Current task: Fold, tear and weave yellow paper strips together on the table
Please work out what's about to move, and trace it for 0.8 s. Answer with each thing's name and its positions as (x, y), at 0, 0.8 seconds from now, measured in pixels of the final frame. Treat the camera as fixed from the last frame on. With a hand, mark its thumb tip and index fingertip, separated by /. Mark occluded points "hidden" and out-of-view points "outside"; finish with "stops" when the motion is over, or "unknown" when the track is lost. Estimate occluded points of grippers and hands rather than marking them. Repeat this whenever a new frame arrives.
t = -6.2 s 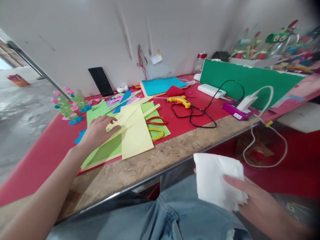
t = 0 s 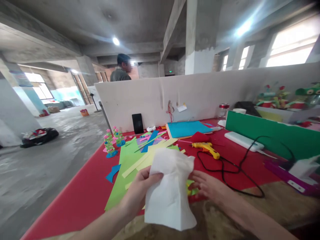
white paper tissue: (169, 189) (173, 179)
left hand: (164, 175)/(166, 173) (157, 189)/(163, 168)
right hand: (201, 181)/(192, 174) (191, 177)/(179, 171)

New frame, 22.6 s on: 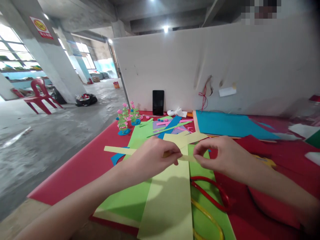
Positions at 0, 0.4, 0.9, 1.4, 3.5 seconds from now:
narrow yellow paper strip: (182, 157) (177, 152) (179, 153) (182, 159) (178, 145)
left hand: (180, 155)/(181, 164) (175, 149)/(175, 159) (178, 148)/(179, 158) (180, 155)/(184, 162) (169, 145)/(173, 148)
right hand: (197, 157)/(196, 161) (206, 151)/(204, 154) (193, 148)/(188, 149) (190, 155)/(185, 158) unknown

